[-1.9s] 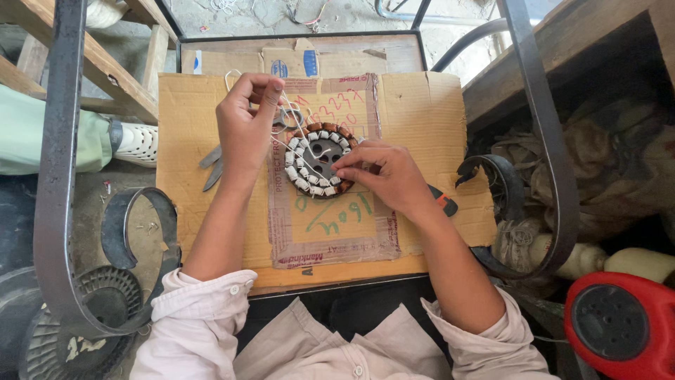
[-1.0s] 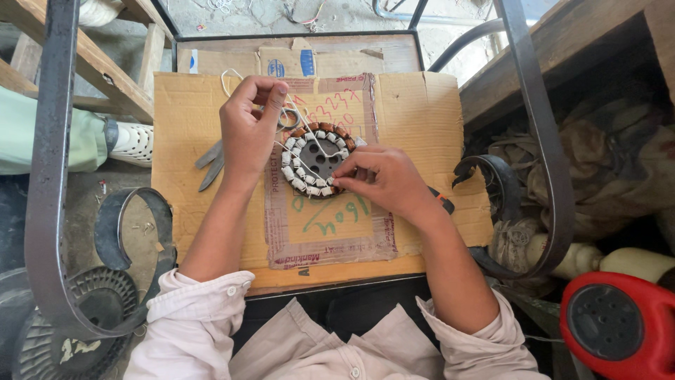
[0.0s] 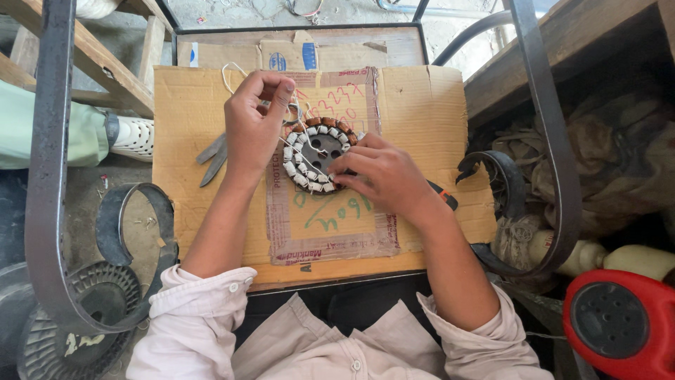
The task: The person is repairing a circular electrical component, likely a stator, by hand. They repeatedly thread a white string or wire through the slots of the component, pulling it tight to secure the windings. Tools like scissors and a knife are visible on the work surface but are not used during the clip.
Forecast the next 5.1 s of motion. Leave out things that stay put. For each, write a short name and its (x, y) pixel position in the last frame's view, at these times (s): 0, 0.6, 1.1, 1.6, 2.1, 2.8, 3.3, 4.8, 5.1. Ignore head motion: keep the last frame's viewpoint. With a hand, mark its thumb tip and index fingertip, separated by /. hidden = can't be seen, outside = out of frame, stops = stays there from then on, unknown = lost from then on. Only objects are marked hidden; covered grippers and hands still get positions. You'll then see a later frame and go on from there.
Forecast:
white string: (297, 109) (299, 109) (298, 111) (307, 111) (303, 118) (347, 194) (328, 168) (333, 188) (333, 187)
left hand: (293, 80)/(290, 87) (292, 81)/(291, 87) (294, 82)/(292, 88) (297, 85)/(294, 91) (301, 87)/(296, 93) (287, 91)/(300, 86) (263, 73)/(301, 60) (253, 80)/(250, 62) (268, 90)/(272, 61)
right hand: (337, 184)/(337, 170) (334, 203)/(331, 190) (331, 172)/(333, 162) (336, 190)/(340, 167) (331, 204)/(333, 198) (411, 164)/(408, 166) (343, 178)/(340, 173) (431, 217)/(425, 215) (427, 217)/(422, 216)

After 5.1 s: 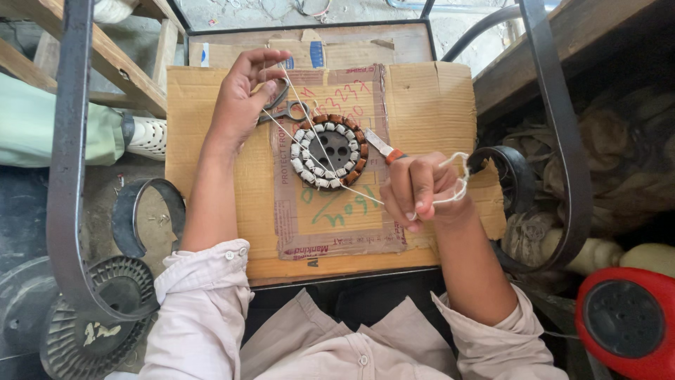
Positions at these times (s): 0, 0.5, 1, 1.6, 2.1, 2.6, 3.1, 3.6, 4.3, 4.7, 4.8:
white string: (339, 183) (338, 182) (339, 182) (391, 153) (404, 137) (410, 135) (403, 134) (368, 74) (355, 72) stops
left hand: (275, 87)/(279, 58) (265, 64)/(271, 55) (236, 57)/(243, 58) (285, 88)/(298, 62) (366, 152)/(365, 138) (355, 193)/(361, 172) (361, 189)/(357, 182) (361, 137)/(358, 134) (289, 80)/(290, 72) (327, 110)/(332, 95) (332, 118)/(332, 100)
right hand: (432, 212)/(427, 210) (420, 216)/(419, 211) (431, 213)/(427, 209) (589, 56)/(580, 50) outside outside (379, 74)/(391, 72) (383, 63)/(387, 63) (334, 133)/(336, 151) (344, 124)/(353, 148) (349, 119)/(359, 144)

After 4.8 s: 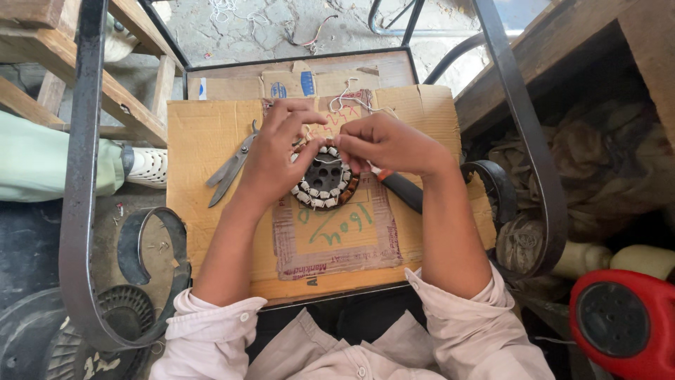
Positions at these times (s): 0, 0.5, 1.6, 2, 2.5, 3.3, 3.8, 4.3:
white string: (343, 102) (340, 102) (327, 146) (327, 147) (328, 147) (339, 105) (326, 99) (321, 111)
left hand: (322, 142)/(321, 125) (326, 196)/(325, 187) (327, 207)/(334, 188) (327, 210)/(333, 189) (330, 207)/(336, 190) (295, 147)/(288, 150) (242, 117)/(246, 121) (233, 99)/(229, 91)
right hand: (338, 143)/(349, 165) (337, 144)/(353, 168) (334, 173)/(347, 192) (338, 171)/(350, 189) (338, 172)/(349, 189) (379, 67)/(369, 82) (425, 61)/(414, 64) (433, 59)/(419, 58)

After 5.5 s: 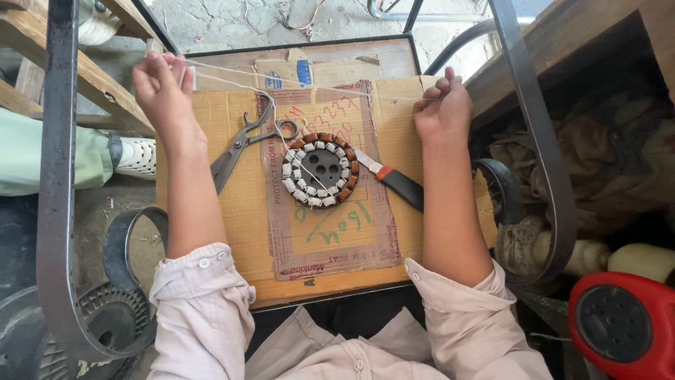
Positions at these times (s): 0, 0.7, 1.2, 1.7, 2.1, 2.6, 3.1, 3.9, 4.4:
left hand: (165, 56)/(172, 58) (321, 174)/(310, 169) (323, 188)/(317, 181) (326, 188)/(326, 183) (328, 193)/(328, 186) (330, 189)/(326, 176) (328, 187)/(328, 174) (332, 185)/(331, 175) (329, 190)/(347, 176)
right hand: (455, 74)/(445, 65) (345, 95)/(339, 86) (356, 156)/(352, 151) (355, 193)/(349, 182) (359, 190)/(345, 180) (358, 190)/(345, 184) (355, 193)/(340, 179) (351, 210)/(356, 197) (341, 215)/(346, 208)

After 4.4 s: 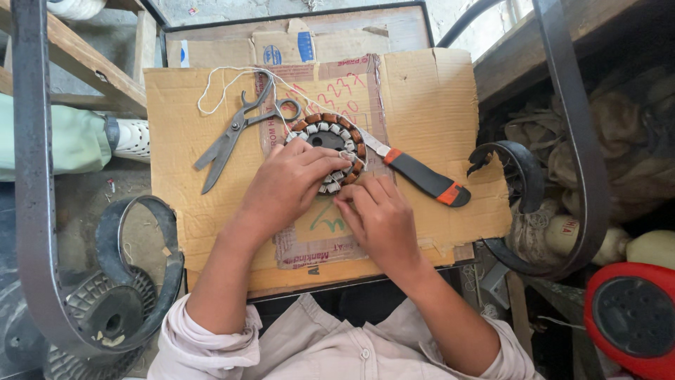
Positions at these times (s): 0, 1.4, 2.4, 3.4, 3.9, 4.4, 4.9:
white string: (271, 75) (326, 188) (343, 203) (343, 211) (358, 217) (356, 211) (350, 224)
left hand: (326, 177)/(344, 162) (356, 291)/(368, 280) (277, 196)/(263, 174) (325, 230)/(331, 206) (355, 226)/(353, 214) (328, 241)/(333, 226) (329, 206)/(335, 186)
right hand: (339, 203)/(344, 197) (391, 364)/(391, 351) (383, 299)/(392, 297) (376, 293)/(381, 285) (367, 214)/(375, 213) (362, 228)/(375, 231) (356, 251)/(376, 242)

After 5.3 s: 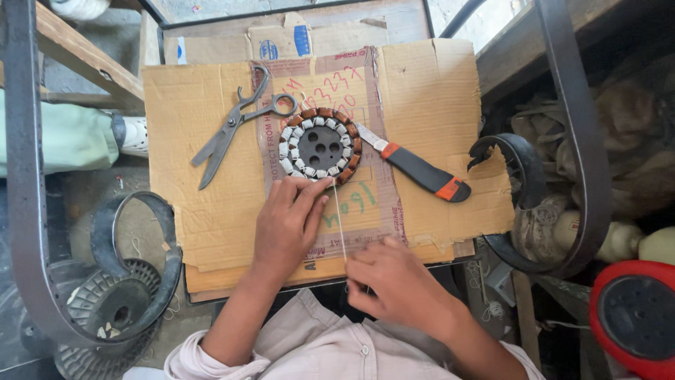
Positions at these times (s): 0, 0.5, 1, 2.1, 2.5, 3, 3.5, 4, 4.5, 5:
white string: (341, 224) (340, 205) (333, 203) (337, 209) (336, 207) (344, 220) (354, 272) (348, 285) (354, 272) (353, 294)
left hand: (324, 200)/(328, 178) (324, 201)/(331, 181) (324, 203)/(330, 187) (333, 193)/(333, 180) (330, 198)/(335, 185) (334, 236)/(346, 214) (329, 291)/(327, 296) (307, 304)/(325, 281) (357, 285)/(355, 252) (327, 311)/(321, 304)
right hand: (353, 279)/(363, 274) (335, 216)/(350, 210) (332, 215)/(346, 210) (339, 224)/(349, 223) (339, 226)/(348, 225) (357, 234)/(357, 237) (420, 211)/(414, 231) (472, 240)/(446, 248) (384, 270)/(380, 273) (418, 254)/(412, 261)

